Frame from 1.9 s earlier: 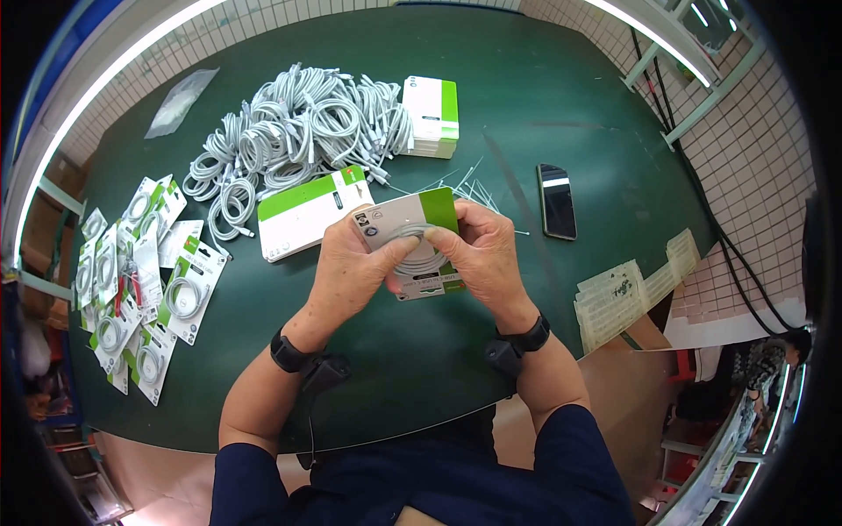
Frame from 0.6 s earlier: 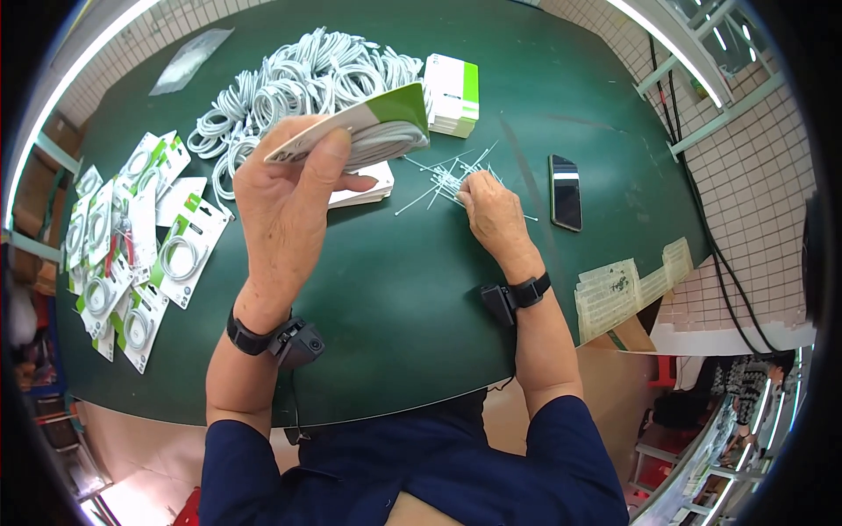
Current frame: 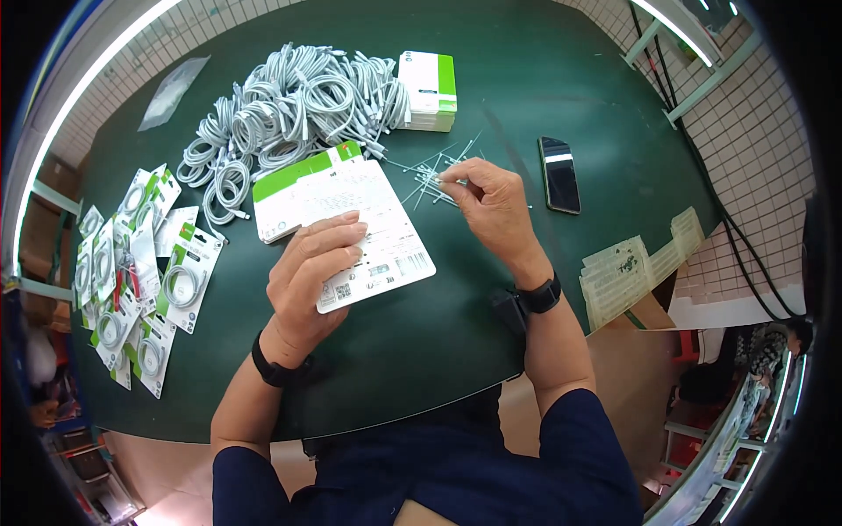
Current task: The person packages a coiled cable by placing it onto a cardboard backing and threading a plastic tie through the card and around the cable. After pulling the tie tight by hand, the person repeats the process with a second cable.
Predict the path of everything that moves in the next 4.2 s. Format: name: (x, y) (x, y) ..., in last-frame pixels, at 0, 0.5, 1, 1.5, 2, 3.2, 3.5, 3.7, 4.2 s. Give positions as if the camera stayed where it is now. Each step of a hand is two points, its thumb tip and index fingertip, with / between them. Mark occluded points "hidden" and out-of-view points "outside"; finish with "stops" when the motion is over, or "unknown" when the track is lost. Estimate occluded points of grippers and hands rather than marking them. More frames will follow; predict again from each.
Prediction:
green and white backing card: (366, 237) (352, 224) (338, 220) (337, 218) (339, 218) (427, 310) (409, 267) (379, 250) (391, 256)
coiled white cable: hidden hidden hidden hidden hidden hidden (411, 285) (383, 253) (387, 265)
white plastic zip tie: (447, 181) (450, 205) (442, 257) (420, 275) (419, 275) (435, 290) (423, 281) (415, 275) (399, 263)
left hand: (373, 264)/(352, 253) (366, 255)/(343, 247) (361, 256)/(331, 252) (354, 259)/(335, 256) (356, 260)/(338, 256) (424, 299)/(417, 293) (386, 252)/(388, 245) (345, 209)/(356, 200) (372, 232)/(379, 215)
right hand: (443, 185)/(442, 184) (444, 183)/(442, 184) (447, 269)/(458, 255) (416, 288)/(421, 272) (412, 286)/(421, 270) (440, 289)/(437, 278) (465, 202)/(468, 201) (421, 236)/(428, 227) (400, 250)/(393, 250)

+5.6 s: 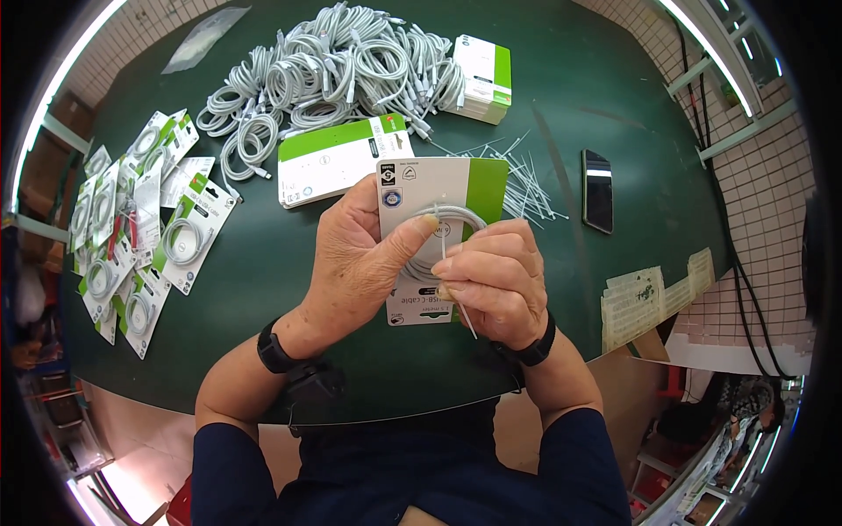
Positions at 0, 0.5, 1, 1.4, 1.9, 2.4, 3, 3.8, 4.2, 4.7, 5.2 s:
green and white backing card: (439, 239) (443, 252) (442, 249) (443, 248) (445, 246) (445, 246) (441, 245) (460, 271) (456, 269) (456, 276) (422, 246)
coiled white cable: (441, 241) (444, 252) (442, 250) (443, 251) (444, 252) (444, 251) (439, 257) (462, 279) (455, 276) (458, 289) (426, 245)
white plastic zip tie: (449, 272) (476, 213) (457, 230) (455, 233) (454, 235) (454, 235) (451, 230) (468, 263) (463, 230) hidden hidden
left hand: (430, 220)/(428, 183) (440, 230)/(437, 197) (441, 229)/(438, 199) (438, 230)/(435, 199) (440, 233)/(434, 192) (443, 229)/(439, 197) (444, 239)/(435, 200) (456, 271)/(454, 223) (453, 263)/(450, 216) (469, 270)/(454, 236) (433, 213)/(410, 190)
right hand: (433, 280)/(459, 286) (469, 214)/(483, 208) (466, 243)/(458, 239) (464, 244)/(462, 242) (464, 245)/(464, 243) (462, 240)/(463, 239) (460, 228)/(461, 222) (474, 229)/(469, 226) (466, 198)/(475, 205) (470, 196)/(482, 207) (506, 192)/(486, 182)

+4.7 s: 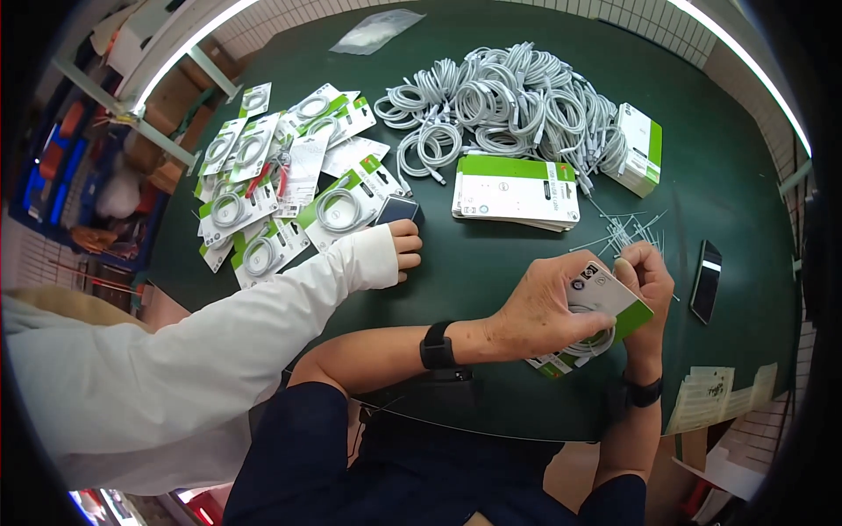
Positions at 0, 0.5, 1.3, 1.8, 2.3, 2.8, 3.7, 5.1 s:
green and white backing card: (592, 320) (573, 286) (586, 265) (599, 266) (601, 260) (592, 263) (588, 255) (593, 267)
coiled white cable: (589, 331) (577, 286) (589, 254) (606, 260) (605, 251) (594, 253) (592, 247) (597, 262)
left hand: (604, 318)/(599, 286) (591, 261)/(576, 236) (583, 237)/(565, 182) (582, 294)/(601, 279) (585, 286)/(599, 273) (579, 289)/(588, 280) (582, 284)/(587, 269) (396, 115)/(373, 118)
right hand: (616, 256)/(622, 267) (648, 261)/(631, 247) (610, 256)/(595, 245) (623, 265)/(611, 249) (627, 257)/(615, 246) (622, 260)/(606, 251) (611, 254)/(599, 248) (622, 259)/(609, 254)

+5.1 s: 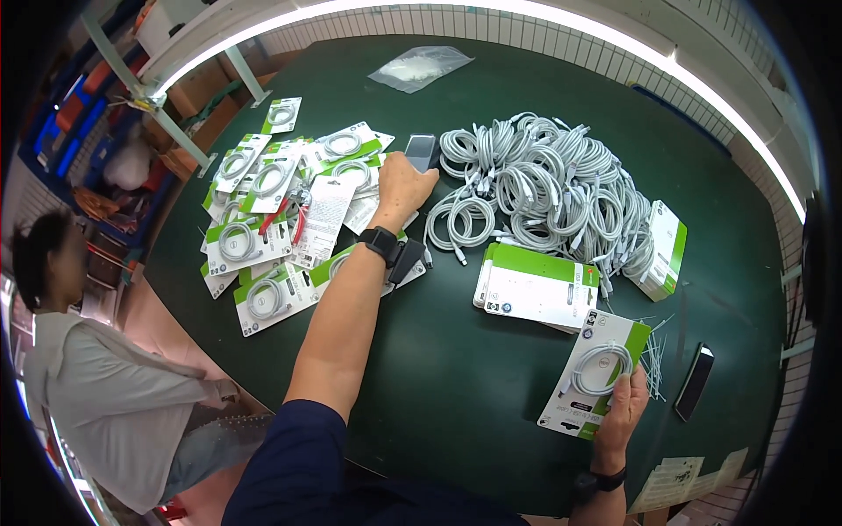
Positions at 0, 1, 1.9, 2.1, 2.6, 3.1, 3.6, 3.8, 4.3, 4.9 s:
green and white backing card: (596, 373) (598, 374) (570, 410) (585, 387) (604, 382) (593, 384) (601, 375) (605, 374) (599, 379) (599, 393)
coiled white cable: (601, 370) (603, 366) (571, 395) (586, 375) (610, 372) (599, 373) (609, 365) (614, 367) (604, 376) (601, 393)
white plastic zip tie: hidden (617, 340) hidden hidden hidden hidden hidden hidden (613, 353) (617, 371)
left hand: (430, 172)/(405, 168) (566, 356)/(587, 334) (580, 381)/(600, 376) (594, 367)/(614, 359) (583, 407)/(605, 398) (573, 409)/(595, 397) (597, 400)/(611, 392) (600, 399)/(617, 393) (606, 372)/(605, 340) (610, 382)/(613, 358)
right hand: (625, 372)/(614, 362) (623, 376)/(613, 356) (574, 402)/(585, 368) (594, 389)/(601, 360) (629, 377)/(622, 347) (615, 375)/(607, 346) (624, 370)/(616, 350) (629, 369)/(622, 356) (628, 378)/(619, 356) (635, 374)/(623, 353)

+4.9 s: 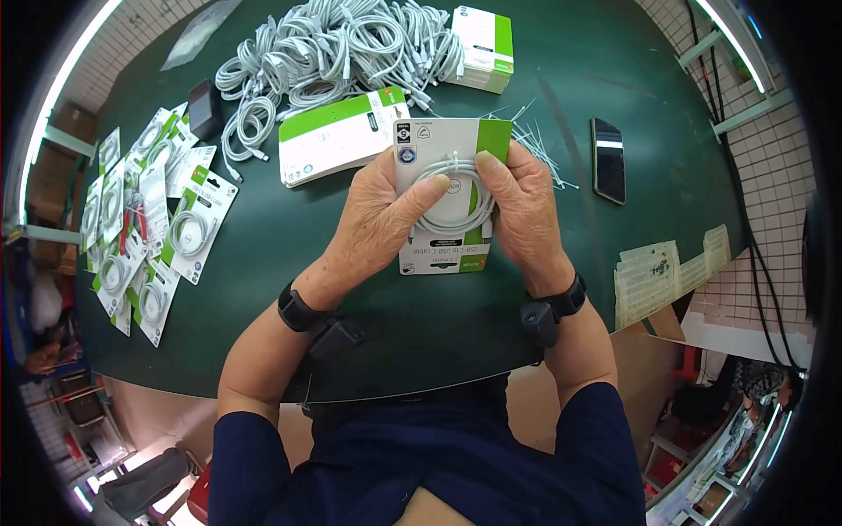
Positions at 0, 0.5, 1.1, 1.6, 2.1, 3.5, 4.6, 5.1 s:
green and white backing card: (450, 197) (448, 191) (471, 171) (459, 183) (449, 194) (440, 189) (436, 190) (100, 156)
coiled white cable: (453, 196) (452, 178) (474, 157) (460, 170) (448, 183) (444, 178) (439, 184) (93, 165)
white plastic zip tie: (455, 163) (452, 142) (479, 123) hidden hidden (435, 143) hidden hidden
left hand: (442, 175)/(446, 153) (428, 163)/(422, 140) (444, 199)/(426, 151) (429, 194)/(424, 138) (450, 229)/(448, 213) (423, 189)/(431, 170) (415, 230)/(409, 198) (130, 168)/(133, 159)
right hand: (479, 155)/(456, 143) (458, 164)/(455, 141) (485, 143)/(480, 128) unknown

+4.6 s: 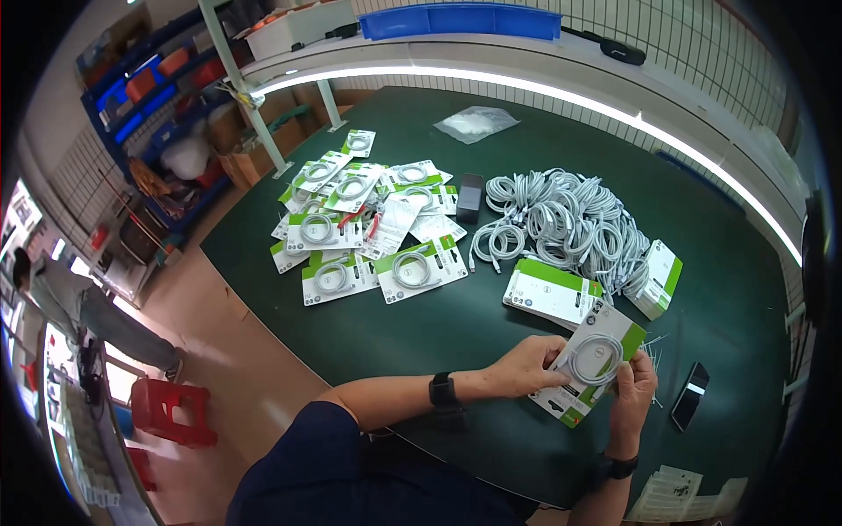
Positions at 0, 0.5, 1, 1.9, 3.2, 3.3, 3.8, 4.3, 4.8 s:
green and white backing card: (592, 362) (392, 154) hidden hidden hidden hidden hidden hidden hidden
coiled white cable: (596, 359) (382, 153) hidden hidden hidden hidden hidden hidden hidden
coiled white cable: (505, 242) (505, 242) (509, 239) (582, 347) (597, 351) (594, 356) (619, 342) (574, 352) (563, 359)
left hand: (567, 378)/(575, 357) (409, 187)/(409, 181) (503, 258)/(503, 240) (568, 319)/(578, 339) (578, 354)/(591, 350) (579, 368)/(592, 365) (582, 369)/(589, 363) (558, 317)/(576, 330) (566, 315)/(576, 339)
right hand: (627, 359)/(620, 353) (608, 355)/(604, 348) (597, 360)/(592, 353) (598, 357)/(584, 346) (578, 364)/(603, 337) (577, 368)/(600, 341) (631, 356)/(613, 339) (606, 354)/(584, 343) (587, 357)/(565, 355)

